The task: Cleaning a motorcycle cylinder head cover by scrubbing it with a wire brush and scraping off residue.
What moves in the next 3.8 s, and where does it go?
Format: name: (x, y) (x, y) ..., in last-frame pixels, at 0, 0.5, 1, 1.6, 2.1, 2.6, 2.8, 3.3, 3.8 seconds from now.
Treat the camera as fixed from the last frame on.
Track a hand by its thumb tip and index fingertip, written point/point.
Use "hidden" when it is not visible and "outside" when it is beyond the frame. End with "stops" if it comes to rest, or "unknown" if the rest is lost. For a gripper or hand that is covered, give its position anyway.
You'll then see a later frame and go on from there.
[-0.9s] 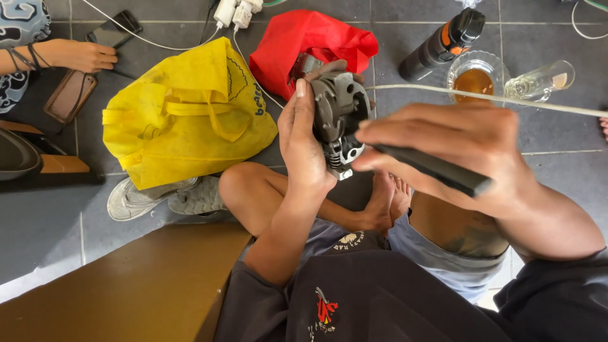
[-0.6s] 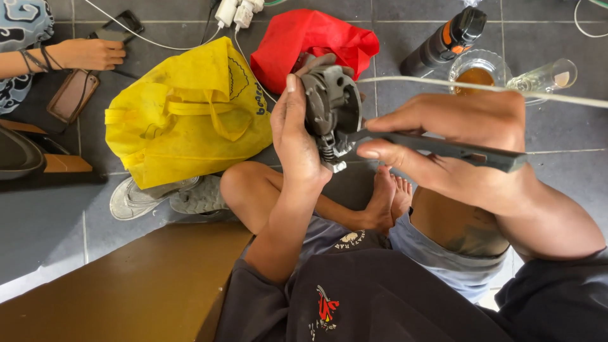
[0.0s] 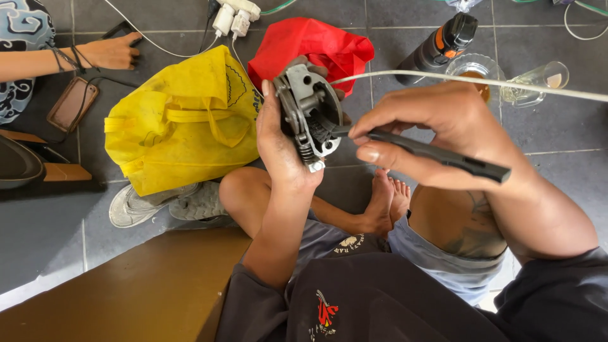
metal cylinder head cover with spring: (310, 110) (308, 110) (313, 116) (316, 123) (327, 128) (337, 134) (339, 138) (368, 155) (363, 156)
dark gray wire brush: (413, 147) (407, 158) (418, 151) (413, 166) (436, 110) (439, 107) (433, 100) (439, 65) (429, 79)
left hand: (264, 84)/(303, 66) (262, 85)/(305, 68) (266, 95)/(306, 89) (262, 105)/(299, 76) (282, 107)/(318, 79) (289, 111)/(331, 86) (295, 112)/(338, 90) (332, 121)/(372, 107) (323, 122)/(364, 108)
right hand: (362, 152)/(355, 129) (346, 170)/(344, 139) (347, 163)/(359, 138) (342, 167)/(354, 138) (436, 116)/(432, 101) (467, 99)/(446, 90) (476, 80)/(445, 85) (427, 62)/(402, 92) (428, 66)/(401, 84)

